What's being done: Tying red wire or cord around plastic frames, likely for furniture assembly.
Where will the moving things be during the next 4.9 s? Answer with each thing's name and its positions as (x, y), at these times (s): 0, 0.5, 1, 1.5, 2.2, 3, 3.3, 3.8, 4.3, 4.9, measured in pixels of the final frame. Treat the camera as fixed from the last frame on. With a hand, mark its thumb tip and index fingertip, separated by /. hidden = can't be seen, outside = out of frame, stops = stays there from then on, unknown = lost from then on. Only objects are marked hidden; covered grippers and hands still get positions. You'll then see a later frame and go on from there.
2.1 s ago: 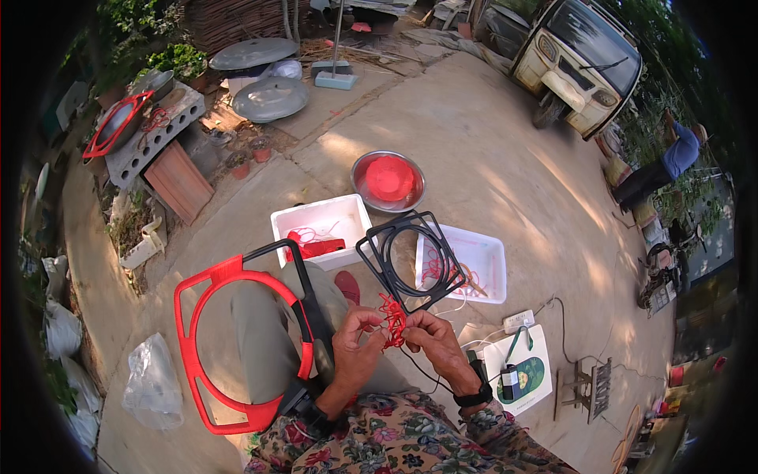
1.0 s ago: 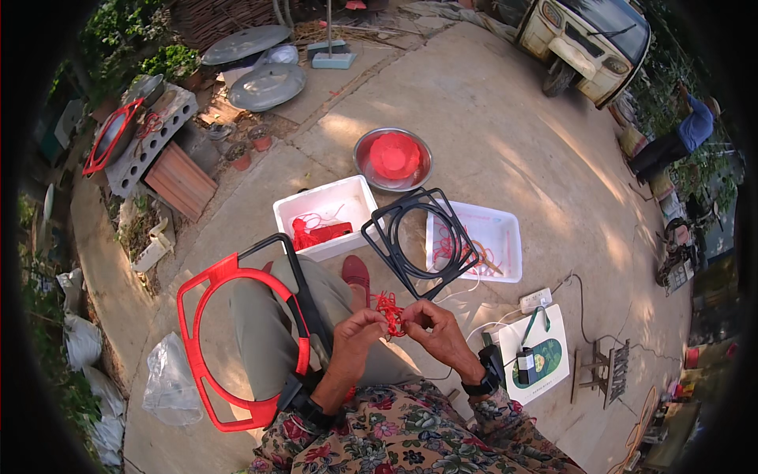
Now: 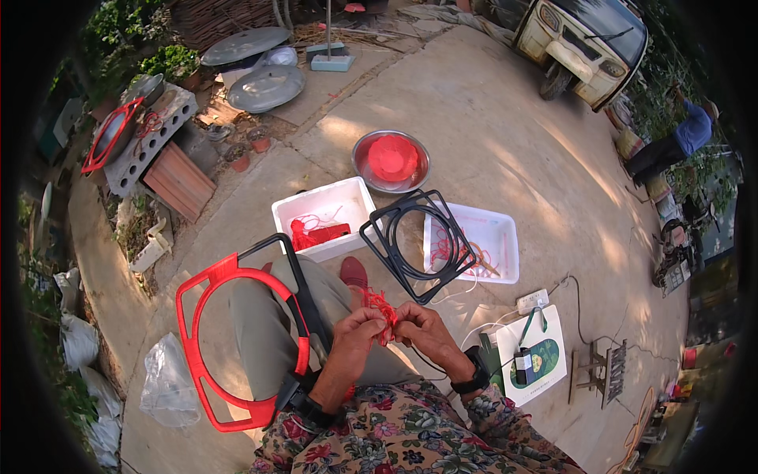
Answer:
bundle of red cord: (384, 316) (394, 309) (398, 312) (391, 306) (390, 327) (440, 294) (448, 291) (471, 279) (479, 282) (485, 284)
left hand: (382, 324)/(387, 320) (392, 326)/(390, 324) (394, 328)/(391, 327) (370, 308)/(369, 310) (378, 313)/(382, 312) (403, 339)/(404, 340) (404, 341)/(407, 341) (400, 337)/(404, 340) (400, 341)/(403, 343) (401, 352)/(403, 352)
right hand: (397, 328)/(396, 326) (414, 323)/(411, 317) (422, 311)/(419, 304) (423, 311)/(419, 299) (398, 317)/(395, 330) (446, 292)/(440, 294) (458, 284)/(451, 285) (481, 275)/(473, 274) (488, 274)/(483, 273) (498, 269)/(494, 272)

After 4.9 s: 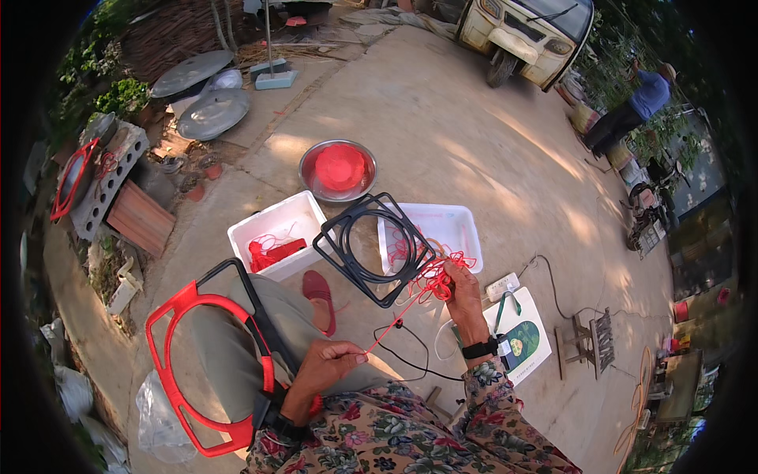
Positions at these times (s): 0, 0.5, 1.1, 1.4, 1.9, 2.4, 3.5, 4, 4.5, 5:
bundle of red cord: (438, 278) (452, 271) (393, 297) (364, 308) (354, 310) (350, 317) (361, 321) (357, 329) (370, 326) (368, 322)
left hand: (362, 357)/(365, 357) (369, 364)/(372, 365) (351, 332)/(345, 324) (351, 337)/(343, 328) (347, 339)/(346, 337) (339, 336)/(340, 335) (349, 343)/(343, 337) (322, 331)/(318, 328) (298, 322)/(291, 322) (355, 345)/(347, 336)
right hand: (453, 262)/(448, 265) (461, 255)/(456, 257) (391, 285)/(395, 290) (360, 295)/(362, 297) (354, 294)/(352, 298) (349, 324)/(341, 316) (359, 328)/(354, 327) (359, 338)/(353, 336) (376, 337)/(369, 331) (366, 330)/(361, 327)

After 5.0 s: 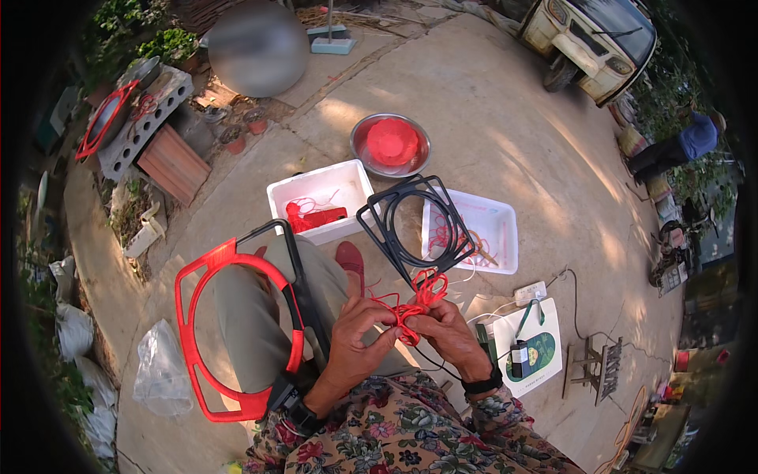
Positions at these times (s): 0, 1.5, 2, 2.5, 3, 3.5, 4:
bundle of red cord: (415, 308) (450, 295) (475, 301) (503, 284) (561, 227) (562, 214) (594, 163)
left hand: (397, 330)/(392, 320) (337, 302)/(340, 298) (352, 297)/(345, 295) (383, 313)/(382, 303) (406, 358)/(416, 358) (413, 345)/(418, 325) (414, 303)/(411, 284)
right hand: (410, 316)/(405, 311) (472, 286)/(461, 283) (489, 288)/(482, 292) (526, 265)/(520, 266) (589, 203)/(590, 213) (582, 195)/(579, 200) (627, 139)/(627, 144)

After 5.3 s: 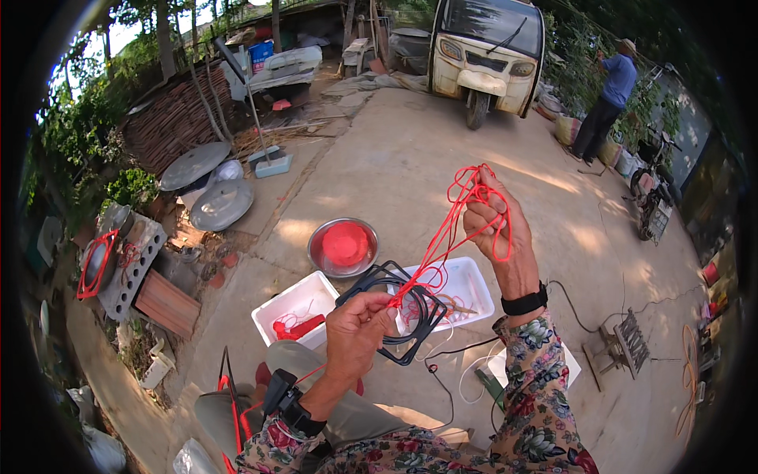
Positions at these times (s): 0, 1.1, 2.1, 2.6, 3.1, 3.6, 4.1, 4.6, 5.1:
bundle of red cord: (471, 204) (482, 259) (506, 252) (505, 263) (508, 263) (516, 266) (517, 268) (514, 275) (510, 275)
left hand: (395, 311)/(394, 299) (354, 318)/(361, 293) (428, 327)/(422, 323) (424, 317)/(424, 314) (427, 371)/(419, 380) (387, 333)/(385, 325) (443, 318)/(443, 314) (445, 319)/(443, 317) (429, 301)/(427, 301)
right hand: (496, 171)/(491, 178) (499, 238)/(506, 258) (526, 230)/(533, 250) (519, 241)/(526, 262) (519, 241)/(524, 254) (536, 243)/(541, 260) (536, 245)/(541, 261) (529, 255)/(533, 267) (530, 255)/(534, 271)

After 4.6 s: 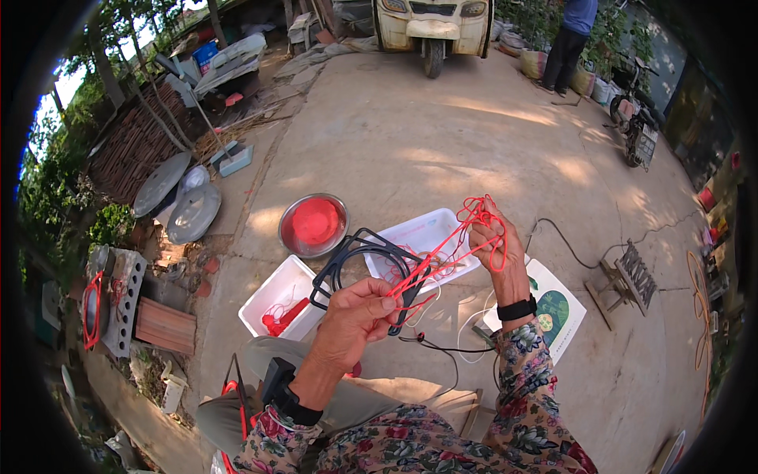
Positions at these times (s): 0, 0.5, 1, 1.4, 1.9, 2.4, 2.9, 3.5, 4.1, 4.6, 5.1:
bundle of red cord: (471, 228) (468, 229) (468, 232) (484, 233) (527, 213) (547, 236) (542, 249) (433, 302) (392, 329) (379, 338) (401, 336)
left hand: (390, 296)/(389, 293) (370, 278)/(370, 278) (354, 270)/(360, 266) (342, 264)/(347, 265) (393, 290)/(392, 273) (389, 295)/(389, 277) (380, 291)/(381, 271) (388, 299)/(392, 276) (383, 291)/(388, 270) (373, 288)/(376, 264) (360, 279)/(359, 257)
right hand: (492, 199)/(499, 213) (492, 200)/(501, 218) (492, 206)/(498, 220) (511, 205)/(514, 219) (549, 191)/(553, 200) (568, 217)/(568, 222) (560, 232)/(560, 242) (441, 294)/(432, 294) (383, 338)/(373, 331) (377, 352)/(370, 348) (398, 343)/(396, 342)

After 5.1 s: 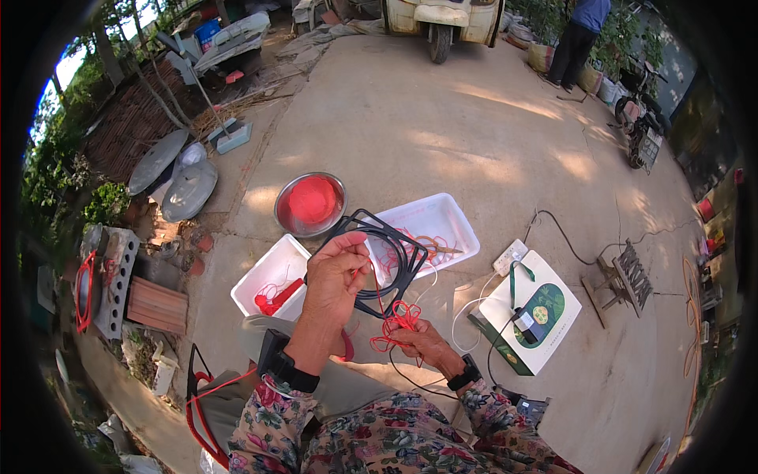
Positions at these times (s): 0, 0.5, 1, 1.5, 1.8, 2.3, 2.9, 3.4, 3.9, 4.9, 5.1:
bundle of red cord: (400, 324) (422, 288) (429, 289) (472, 253) (462, 252) (448, 251) (417, 252) (423, 245) (370, 325) (329, 399) (335, 398)
black plastic frame partly wrapped in red cord: (205, 409) (205, 409) (205, 409) (205, 409) (205, 409) (222, 418) (203, 419) (229, 411) (247, 409) (234, 410) (236, 412)
left hand: (364, 261)/(364, 240) (402, 290)/(408, 270) (411, 295)/(417, 274) (209, 346)/(211, 336) (208, 401)/(209, 396) (228, 379)/(234, 383) (209, 389)/(216, 389) (259, 384)/(255, 381) (272, 378)/(270, 372) (301, 435)/(291, 426) (306, 435)/(298, 426)
right hand: (398, 330)/(395, 330) (414, 304)/(406, 288) (425, 293)/(428, 298) (486, 238)/(494, 256) (481, 230)/(486, 246) (469, 232)/(477, 249) (430, 229)/(437, 238) (425, 229)/(428, 233) (378, 330)/(374, 324) (334, 421)/(337, 420) (341, 420)/(344, 420)

